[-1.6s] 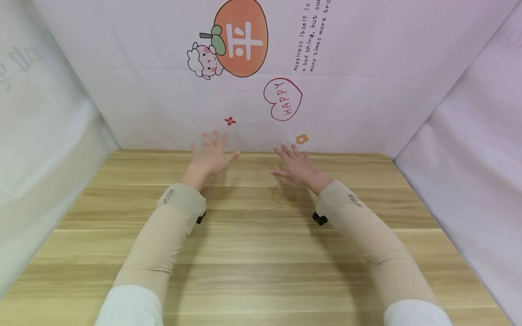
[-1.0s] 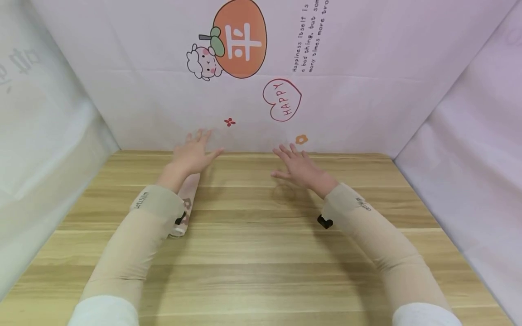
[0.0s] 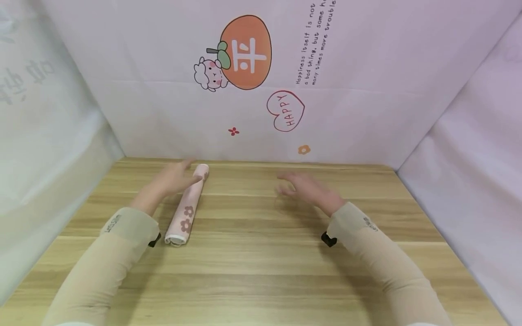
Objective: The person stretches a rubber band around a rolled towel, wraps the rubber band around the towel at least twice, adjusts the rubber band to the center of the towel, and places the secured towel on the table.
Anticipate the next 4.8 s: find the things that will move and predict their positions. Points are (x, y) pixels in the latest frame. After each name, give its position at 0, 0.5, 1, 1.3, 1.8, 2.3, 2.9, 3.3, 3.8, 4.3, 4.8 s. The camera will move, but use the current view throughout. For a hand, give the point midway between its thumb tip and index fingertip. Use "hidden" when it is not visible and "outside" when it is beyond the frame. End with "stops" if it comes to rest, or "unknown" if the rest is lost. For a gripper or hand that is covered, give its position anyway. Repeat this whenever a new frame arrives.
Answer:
rolled pink floral towel: (189, 202) (189, 202) (189, 202) (189, 202) (190, 202) (190, 202) (189, 200) (192, 194) (198, 189) (206, 189) (220, 190)
thin tan rubber band: (284, 202) (284, 202) (284, 204) (283, 204) (283, 203) (283, 203) (282, 203) (282, 200) (280, 195) (276, 189) (271, 184)
left hand: (203, 167) (200, 177) (198, 183) (197, 188) (201, 193) (200, 192) (199, 187) (202, 183) (208, 183) (219, 182) (231, 187)
right hand: (283, 182) (289, 191) (295, 196) (295, 197) (295, 196) (294, 195) (291, 194) (290, 188) (288, 184) (284, 178) (280, 175)

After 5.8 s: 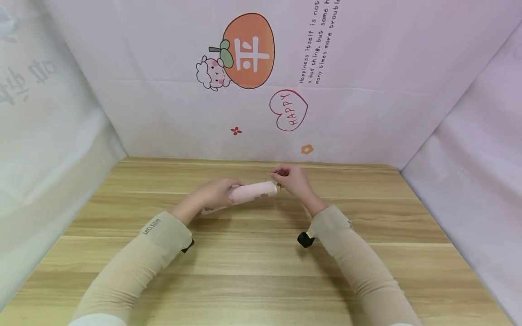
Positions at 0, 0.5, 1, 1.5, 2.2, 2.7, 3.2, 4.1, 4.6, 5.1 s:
thin tan rubber band: (273, 183) (270, 185) (266, 185) (261, 185) (259, 179) (258, 177) (257, 176) (257, 179) (255, 176) (255, 174)
left hand: (244, 194) (246, 193) (249, 193) (250, 191) (243, 187) (241, 185) (241, 184) (250, 189) (247, 185) (248, 177)
right hand: (275, 175) (273, 176) (270, 179) (264, 179) (265, 182) (267, 185) stops

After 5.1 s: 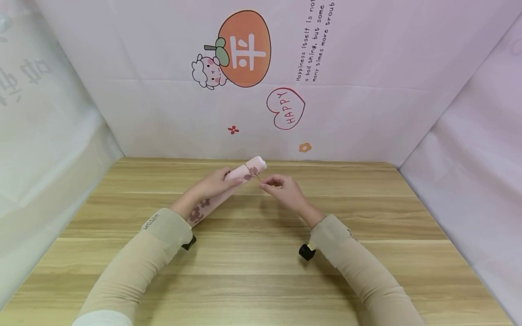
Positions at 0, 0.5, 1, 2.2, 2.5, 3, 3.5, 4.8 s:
rolled pink floral towel: (226, 187) (225, 187) (224, 184) (218, 177) (216, 176) (227, 177) (228, 176) (236, 178)
thin tan rubber band: (252, 173) (252, 173) (252, 173) (257, 168) (256, 168) (259, 166) (262, 161) (266, 160)
left hand: (245, 177) (245, 173) (243, 168) (233, 158) (231, 156) (244, 161) (245, 155) (256, 161)
right hand: (266, 186) (266, 186) (269, 184) (282, 184) (286, 185) (281, 182) (299, 168) (289, 162)

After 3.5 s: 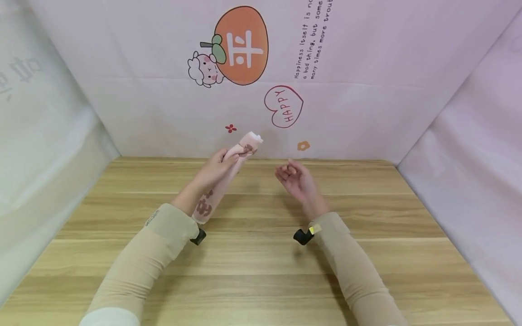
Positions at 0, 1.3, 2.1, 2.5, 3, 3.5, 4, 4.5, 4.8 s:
thin tan rubber band: (260, 160) (264, 159) (261, 163) (258, 163) (259, 166) (258, 172) (257, 176) stops
left hand: (243, 155) (254, 160) (256, 167) (252, 166) (252, 171) (253, 176) (254, 179) stops
right hand: (298, 167) (288, 161) (289, 148) (285, 149) (272, 160) (262, 170) (262, 175) stops

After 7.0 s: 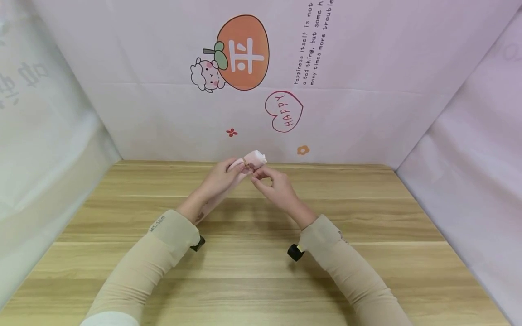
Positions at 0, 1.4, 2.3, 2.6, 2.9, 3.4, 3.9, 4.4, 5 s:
rolled pink floral towel: (228, 184) (218, 180) (228, 178) (229, 178) (233, 180) (232, 181) (236, 184) stops
thin tan rubber band: (248, 167) (251, 169) (258, 165) (258, 164) (260, 162) (262, 165) (261, 162) (261, 164) (260, 167)
left hand: (249, 163) (235, 155) (244, 151) (246, 152) (251, 155) (250, 155) (260, 163) (260, 165) (261, 170)
right hand: (258, 179) (269, 187) (291, 167) (292, 166) (289, 158) (290, 167) (288, 158) (288, 153) (276, 160)

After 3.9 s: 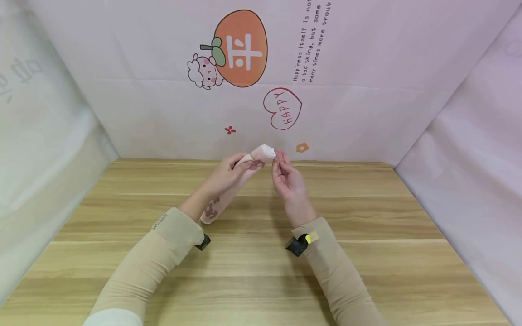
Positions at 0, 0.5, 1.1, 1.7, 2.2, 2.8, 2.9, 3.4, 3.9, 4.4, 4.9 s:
rolled pink floral towel: (234, 183) (234, 185) (233, 185) (224, 181) (222, 183) (225, 183) (224, 183) (226, 187) (228, 188) (233, 189) (237, 192)
thin tan rubber band: (260, 160) (260, 163) (259, 165) (257, 175) (257, 179) (257, 177) (257, 177) (258, 179) (260, 181) (260, 180) (263, 182)
left hand: (258, 161) (259, 163) (259, 168) (256, 181) (254, 183) (262, 179) (261, 180) (260, 181) (261, 182) (261, 184) (264, 180)
right hand: (287, 156) (287, 151) (275, 158) (264, 173) (263, 177) (264, 175) (264, 174) (266, 174) (266, 177) (270, 178) (273, 177)

